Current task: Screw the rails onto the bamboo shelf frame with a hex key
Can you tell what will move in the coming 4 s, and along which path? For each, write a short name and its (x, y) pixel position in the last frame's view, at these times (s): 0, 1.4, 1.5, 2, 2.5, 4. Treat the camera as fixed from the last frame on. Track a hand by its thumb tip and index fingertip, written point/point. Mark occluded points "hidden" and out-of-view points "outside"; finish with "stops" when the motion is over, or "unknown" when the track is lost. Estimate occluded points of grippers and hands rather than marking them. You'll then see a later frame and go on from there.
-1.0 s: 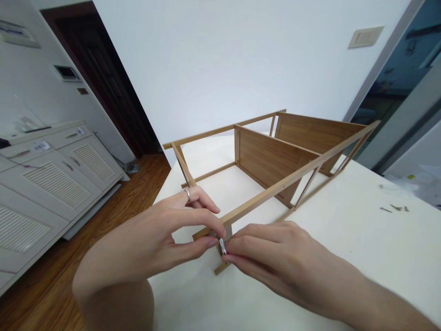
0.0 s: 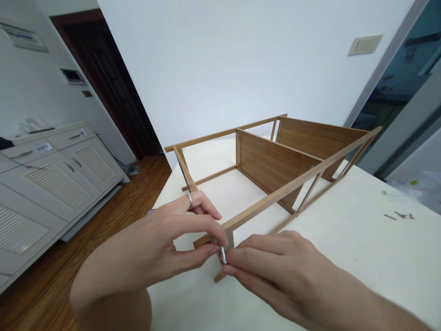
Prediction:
left hand: (213, 244)/(227, 253) (215, 246)/(229, 254) (214, 244)/(225, 254) (216, 244)/(228, 253) (215, 243)/(213, 231) (215, 243)/(227, 247)
right hand: (233, 272)/(226, 273) (238, 267)/(220, 276) (232, 267)/(221, 270) (246, 269)/(233, 285) (231, 256)/(235, 268) (249, 268)/(230, 281)

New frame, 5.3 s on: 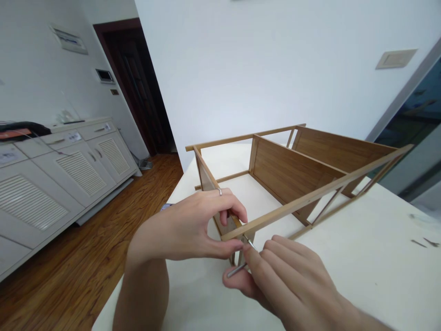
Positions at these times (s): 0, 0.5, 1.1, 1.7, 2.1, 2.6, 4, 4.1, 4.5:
bamboo shelf frame: (284, 179) (278, 180) (277, 180) (276, 180) (272, 182) (272, 184) (273, 185) (272, 186) (269, 184)
silver hex key: (240, 267) (239, 263) (253, 251) (251, 252) (255, 251) (260, 250) (251, 260) (247, 262) (250, 257)
left hand: (240, 247)/(242, 226) (235, 242)/(242, 226) (236, 244)/(240, 227) (238, 243)/(240, 227) (243, 250)/(239, 227) (238, 248)/(237, 223) (232, 254)/(230, 234) (232, 255)/(230, 235) (230, 250)/(235, 233)
right hand: (234, 268)/(243, 267) (233, 270)/(239, 251) (267, 277)/(246, 256) (232, 280)/(235, 254) (237, 240)/(240, 236) (268, 228)/(272, 228) (232, 274)/(242, 272) (224, 275)/(240, 268) (245, 223)/(234, 222)

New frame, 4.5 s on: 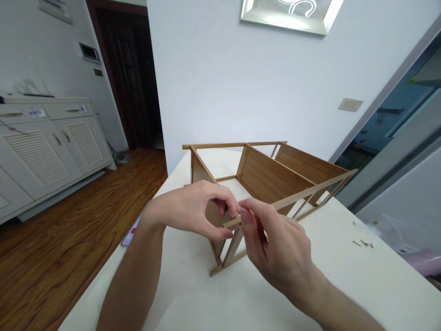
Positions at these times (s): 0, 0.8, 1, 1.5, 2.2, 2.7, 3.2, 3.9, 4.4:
bamboo shelf frame: (266, 184) (269, 185) (270, 185) (271, 184) (273, 185) stops
right hand: (249, 212)/(240, 210) (249, 246)/(246, 263) (241, 250)/(227, 263) (237, 240)/(205, 262) (231, 230)/(219, 271) (232, 235)/(244, 278) (245, 219)/(243, 224) (259, 236)/(259, 242) (227, 259)/(227, 261)

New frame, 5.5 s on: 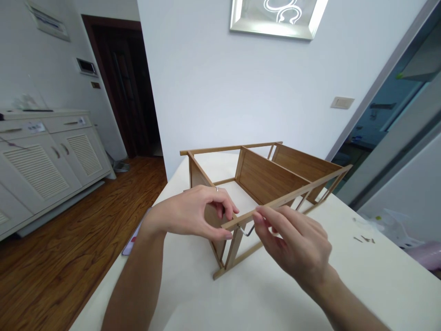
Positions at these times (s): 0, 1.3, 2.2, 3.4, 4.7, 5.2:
silver hex key: (248, 234) (242, 241) hidden (241, 241) (248, 233) (242, 237)
right hand: (255, 213)/(258, 217) (239, 252)/(241, 261) (241, 225)/(235, 221) (238, 254)/(237, 257) (261, 230)/(258, 221) (241, 249)/(242, 254)

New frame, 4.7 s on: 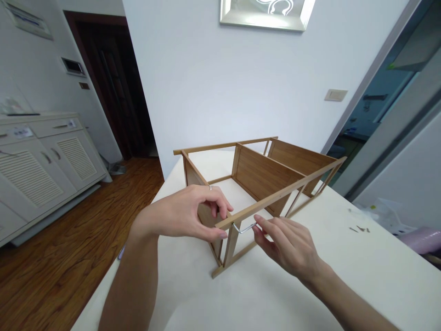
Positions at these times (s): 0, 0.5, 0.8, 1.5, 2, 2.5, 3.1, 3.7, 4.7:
silver hex key: (243, 230) (238, 234) (236, 238) (230, 230) (236, 229) (242, 227) stops
right hand: (257, 226)/(253, 218) (238, 246)/(238, 251) (232, 253)/(238, 261) (207, 246)/(221, 244) (239, 212)/(230, 214) (254, 206)/(245, 205) (244, 207)/(241, 211) (245, 208)/(244, 228) (246, 204)/(243, 226)

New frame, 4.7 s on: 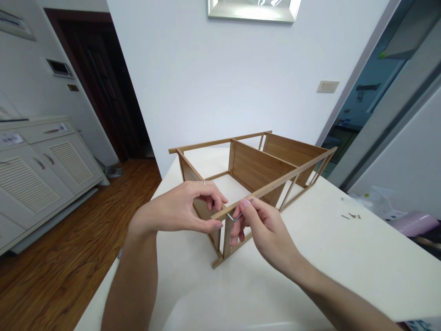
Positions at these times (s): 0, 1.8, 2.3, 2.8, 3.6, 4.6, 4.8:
bamboo shelf frame: (253, 175) (275, 179) (273, 177) (273, 177) (274, 188) (265, 184) (264, 182)
left hand: (222, 225)/(215, 215) (241, 221)/(233, 193) (274, 204)/(273, 182) (301, 176)/(287, 177) (286, 191)/(277, 184) (264, 189)/(250, 187) (259, 184)/(242, 185)
right hand: (238, 196)/(236, 218) (356, 221)/(360, 220) (336, 215)/(341, 211) (338, 217)/(343, 214) (341, 216)/(344, 213) (365, 213)/(368, 214) (364, 213)/(367, 213)

